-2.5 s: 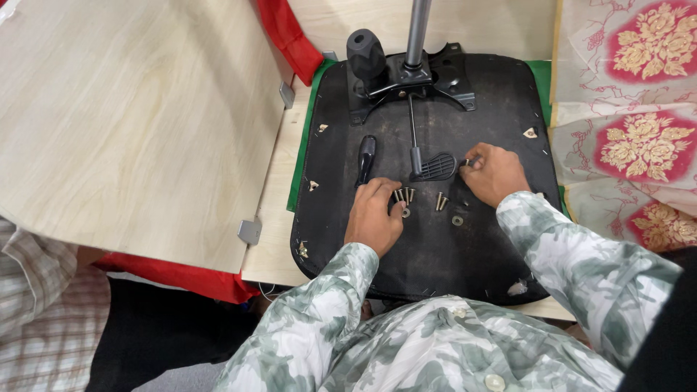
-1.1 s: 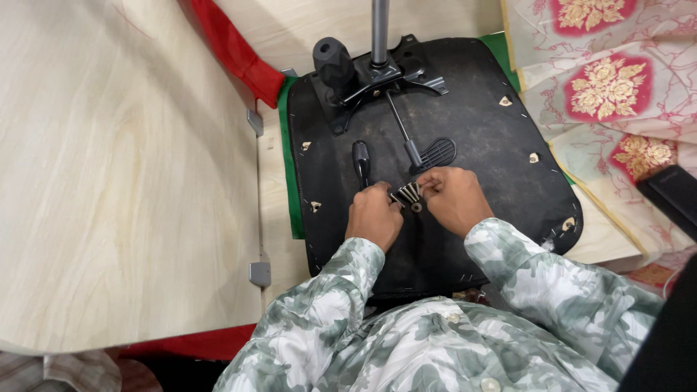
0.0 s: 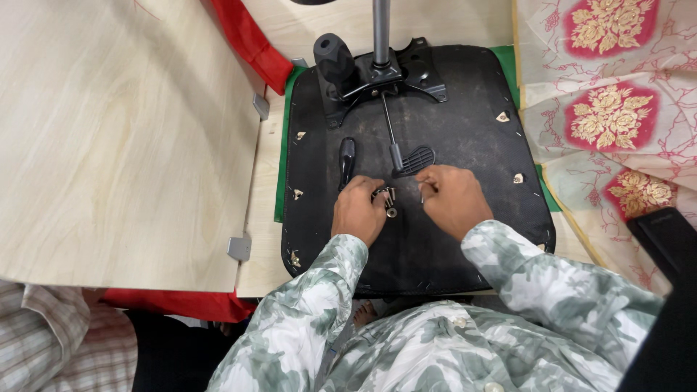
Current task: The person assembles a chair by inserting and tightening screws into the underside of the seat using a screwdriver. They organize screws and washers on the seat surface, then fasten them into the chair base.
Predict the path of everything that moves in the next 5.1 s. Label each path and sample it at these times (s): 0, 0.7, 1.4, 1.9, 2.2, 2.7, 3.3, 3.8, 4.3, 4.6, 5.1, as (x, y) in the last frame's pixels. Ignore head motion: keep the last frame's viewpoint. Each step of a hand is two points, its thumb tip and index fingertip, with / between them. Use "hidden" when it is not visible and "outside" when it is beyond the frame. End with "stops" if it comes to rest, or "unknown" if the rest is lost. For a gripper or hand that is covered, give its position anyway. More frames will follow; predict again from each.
flat metal washer: (391, 212) (391, 212) (391, 212) (391, 212) (391, 212) (391, 216) hidden hidden hidden hidden (459, 185)
flat metal washer: (448, 208) (448, 208) (448, 208) (448, 208) (448, 208) (448, 208) (441, 211) (469, 188) (470, 188) (460, 183) (457, 187)
long metal screw: (440, 192) (440, 192) (423, 192) (399, 191) stops
left hand: (383, 192)/(381, 183) (431, 206)/(428, 185) (383, 200)/(381, 190) (376, 195)/(376, 179) (378, 193)/(382, 178) (386, 218)/(385, 214) (412, 224)/(411, 221) (409, 231)/(417, 210) (411, 217)/(408, 211) (412, 214)/(410, 208) (462, 183)/(458, 169)
right hand: (426, 185)/(421, 176) (447, 218)/(447, 194) (424, 192)/(423, 187) (408, 186)/(407, 182) (400, 188)/(400, 182) (452, 199)/(454, 191) (444, 218)/(439, 209) (469, 189)/(472, 185) (478, 190)/(471, 178) (461, 187)/(472, 180) (483, 192)/(485, 188)

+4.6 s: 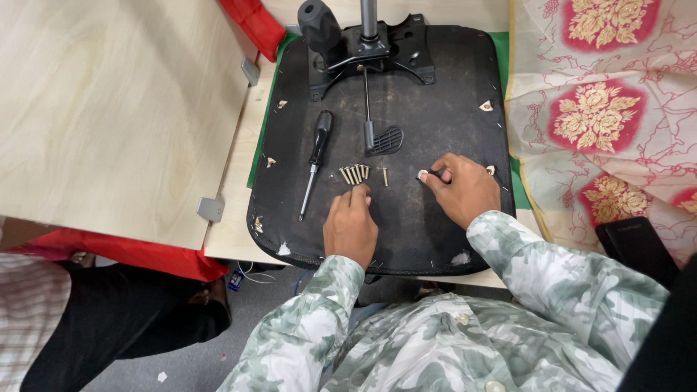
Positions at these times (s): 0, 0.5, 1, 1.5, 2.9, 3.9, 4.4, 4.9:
black-handled screwdriver: (317, 152) (317, 152) (317, 152) (317, 152) (317, 152) (241, 189) (199, 213) (174, 222)
flat metal washer: hidden (424, 176) (409, 172) stops
long metal screw: (386, 176) (386, 176) (386, 176) (382, 171) (352, 183) stops
left hand: (366, 200)/(366, 194) (420, 175)/(419, 159) (359, 213)/(361, 209) (339, 191)/(337, 160) (316, 191)/(321, 170) (252, 243)/(255, 234) (244, 257)/(244, 242) (242, 254)/(241, 244)
right hand: (423, 179)/(438, 173) (443, 187)/(447, 182) (407, 186)/(410, 183) (376, 182)/(388, 165) (357, 183)/(360, 172) (221, 170)/(235, 167) (205, 184)/(199, 200) (173, 199)/(168, 209)

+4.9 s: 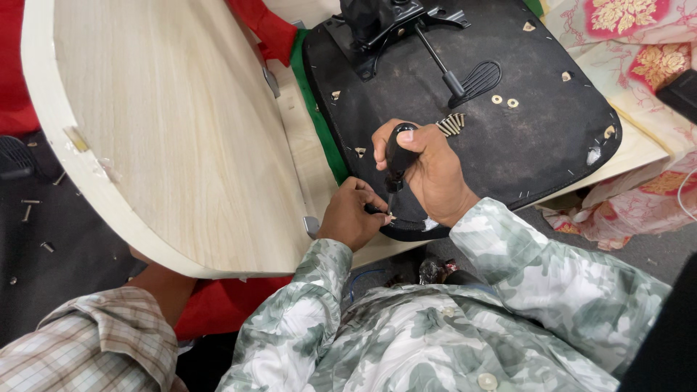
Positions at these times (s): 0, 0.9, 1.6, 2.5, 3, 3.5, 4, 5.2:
black-handled screwdriver: (397, 163) (417, 170) (402, 167) (392, 162) (394, 165) (366, 168) (381, 176) (385, 172)
right hand: (407, 130)/(382, 155) (441, 118)/(421, 133) (411, 116)/(397, 134) (389, 127)/(390, 129) (398, 128)/(377, 134) (363, 133)/(356, 147) (382, 140)/(363, 146) (386, 127)/(363, 133)

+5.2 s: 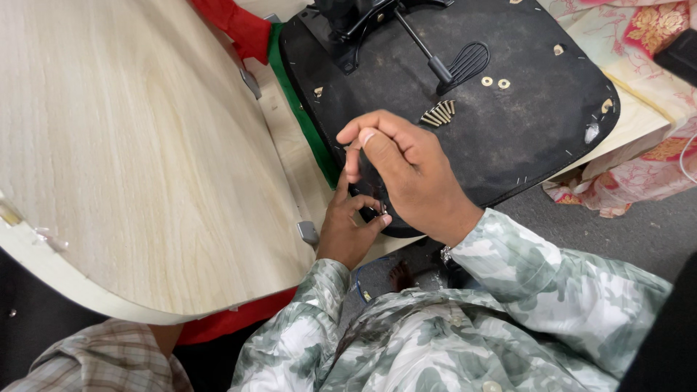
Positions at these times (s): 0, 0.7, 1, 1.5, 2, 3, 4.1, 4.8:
black-handled screwdriver: (372, 180) (362, 183) (370, 182) (372, 190) (374, 185) (392, 177) (367, 175) (361, 185)
small metal screw: (383, 210) (378, 209) (381, 211) (382, 214) (382, 216) (397, 213) (384, 214) (380, 215)
right hand: (367, 137)/(343, 145) (357, 153)/(343, 160) (369, 140)/(351, 168) (358, 160)/(354, 162) (369, 147)/(355, 173) (375, 129)/(367, 166) (356, 130)/(342, 162) (347, 155)/(332, 163)

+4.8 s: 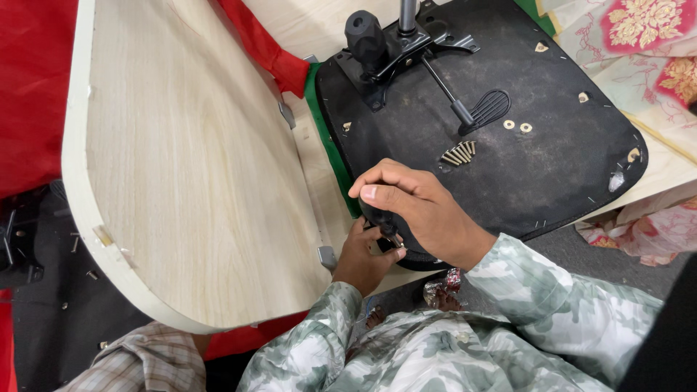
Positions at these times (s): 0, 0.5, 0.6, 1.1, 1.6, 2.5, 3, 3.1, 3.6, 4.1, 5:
black-handled screwdriver: (380, 217) (381, 218) (380, 217) (383, 219) (390, 229) (384, 220) (388, 213) (391, 212) (390, 216) stops
right hand: (369, 190)/(356, 196) (367, 193)/(369, 192) (368, 194)/(364, 191) (380, 181)/(371, 195) (383, 199)/(370, 209) (375, 187)/(362, 200) (384, 195)/(367, 196) (393, 194)/(374, 193) (388, 186)/(375, 203) (387, 183)/(380, 194) (389, 182)/(376, 200)

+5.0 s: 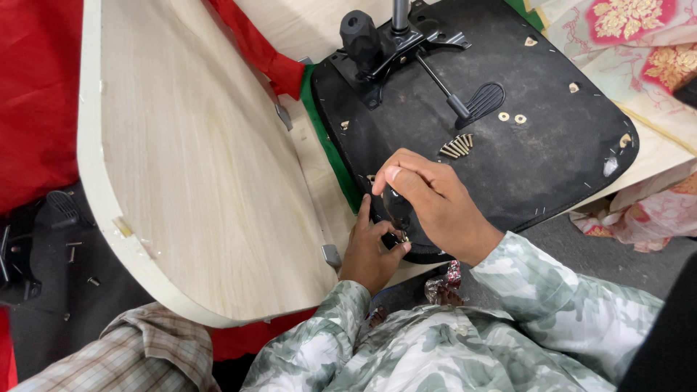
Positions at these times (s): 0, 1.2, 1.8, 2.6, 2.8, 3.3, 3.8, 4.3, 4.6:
black-handled screwdriver: (396, 207) (402, 198) (394, 204) (397, 198) stops
right hand: (393, 171)/(380, 190) (402, 163)/(390, 173) (390, 165)/(378, 181) (394, 170)/(388, 164) (400, 163)/(383, 164) (400, 165)/(392, 169) (402, 171)/(379, 178) (399, 157)/(377, 170) (394, 165)/(394, 163)

